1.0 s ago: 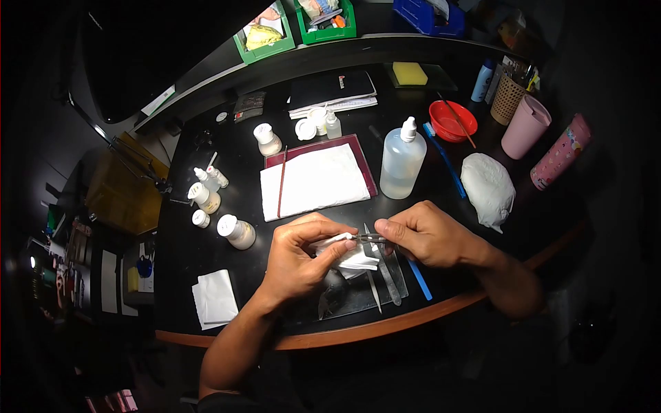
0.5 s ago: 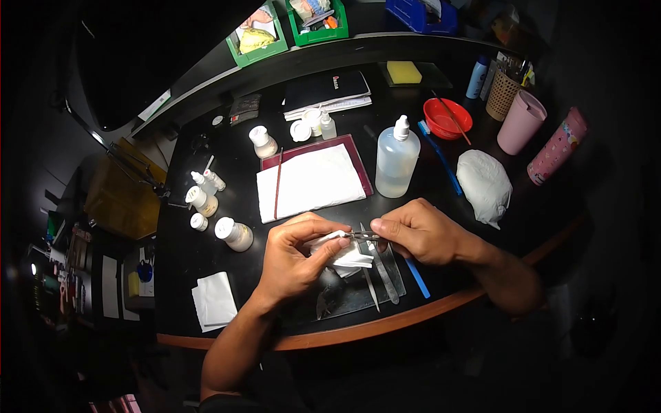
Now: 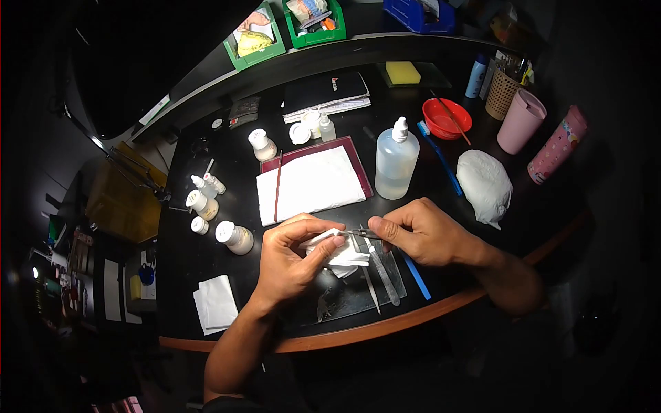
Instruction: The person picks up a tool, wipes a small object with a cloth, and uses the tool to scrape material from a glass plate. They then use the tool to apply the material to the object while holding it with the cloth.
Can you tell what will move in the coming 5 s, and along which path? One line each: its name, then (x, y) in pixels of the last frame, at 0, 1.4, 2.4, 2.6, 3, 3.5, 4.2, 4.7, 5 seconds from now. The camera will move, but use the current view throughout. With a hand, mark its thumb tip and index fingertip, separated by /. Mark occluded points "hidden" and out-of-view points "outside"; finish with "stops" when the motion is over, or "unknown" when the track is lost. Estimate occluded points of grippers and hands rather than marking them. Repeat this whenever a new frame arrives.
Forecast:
folded white tissue: (341, 253) (340, 253) (337, 245) (331, 238) (327, 234) (329, 236) (333, 232) (338, 234) (341, 239)
metal tweezers: (368, 233) (368, 224) (423, 180) (493, 100) (478, 113) (473, 119) (496, 104) (406, 187) (387, 199)
right hand: (369, 225)/(401, 252) (368, 230)/(394, 248) (418, 201)/(408, 196) (495, 119)/(482, 107) (484, 120)/(486, 119) (480, 116)/(481, 115) (504, 101)/(506, 100) (442, 161)/(438, 156) (410, 179)/(407, 175)

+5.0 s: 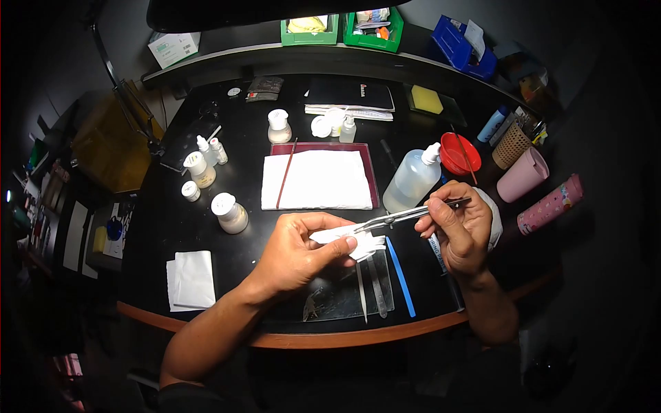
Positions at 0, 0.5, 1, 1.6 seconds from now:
folded white tissue: (355, 242) (354, 244) (352, 244) (332, 236)
metal tweezers: (410, 214) (406, 215) (403, 218) (383, 236)
left hand: (356, 241)/(358, 231) (355, 243)/(356, 235) (354, 243)/(354, 238) (340, 234)/(338, 230)
right hand: (437, 201)/(433, 197) (432, 202)/(429, 197) (429, 206)/(425, 200) (396, 241)/(390, 236)

